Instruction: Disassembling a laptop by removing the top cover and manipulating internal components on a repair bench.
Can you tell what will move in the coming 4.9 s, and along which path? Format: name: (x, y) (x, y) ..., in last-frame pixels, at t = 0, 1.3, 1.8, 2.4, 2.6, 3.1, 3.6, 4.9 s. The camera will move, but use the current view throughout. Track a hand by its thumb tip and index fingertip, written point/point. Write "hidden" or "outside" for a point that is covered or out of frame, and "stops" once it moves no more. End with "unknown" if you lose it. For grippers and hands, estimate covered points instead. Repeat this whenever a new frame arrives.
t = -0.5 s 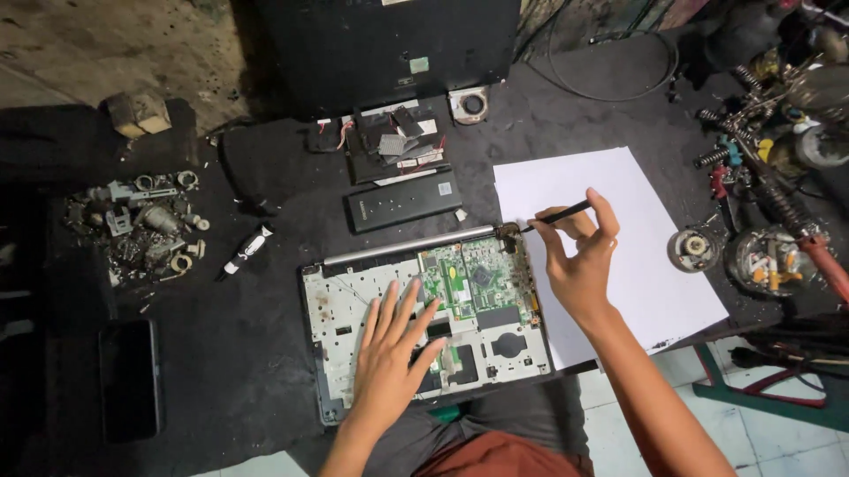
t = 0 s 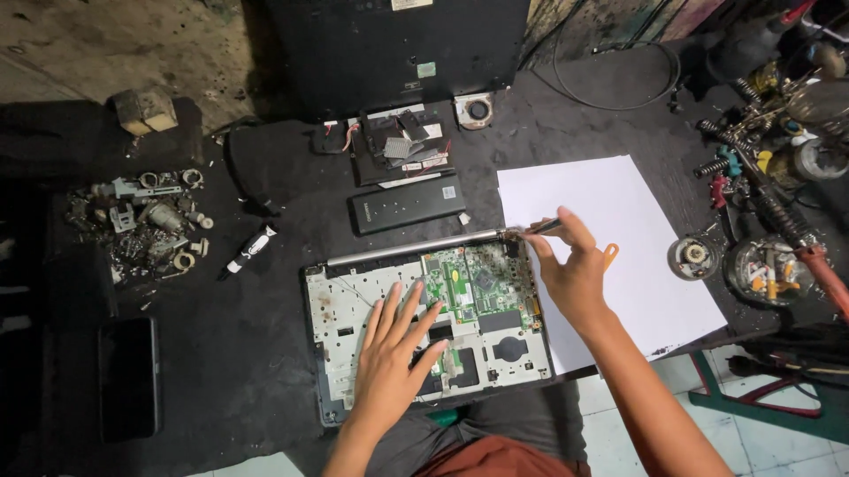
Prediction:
thin black-handled brush: (539, 228) (536, 219) (534, 222) (526, 225) (531, 228) (545, 223) (621, 271) (522, 308)
left hand: (445, 343)/(441, 299) (434, 348)/(434, 306) (446, 339)/(444, 298) (447, 340)/(444, 297) (446, 340)/(444, 299) (446, 339)/(444, 296) (444, 342)/(444, 303) (405, 352)/(399, 316)
right hand: (533, 238)/(561, 210) (538, 251)/(530, 221) (540, 233)/(553, 198) (533, 238)/(542, 202) (536, 236)/(555, 206) (544, 229)/(572, 205) (611, 278)/(651, 246) (543, 324)/(519, 311)

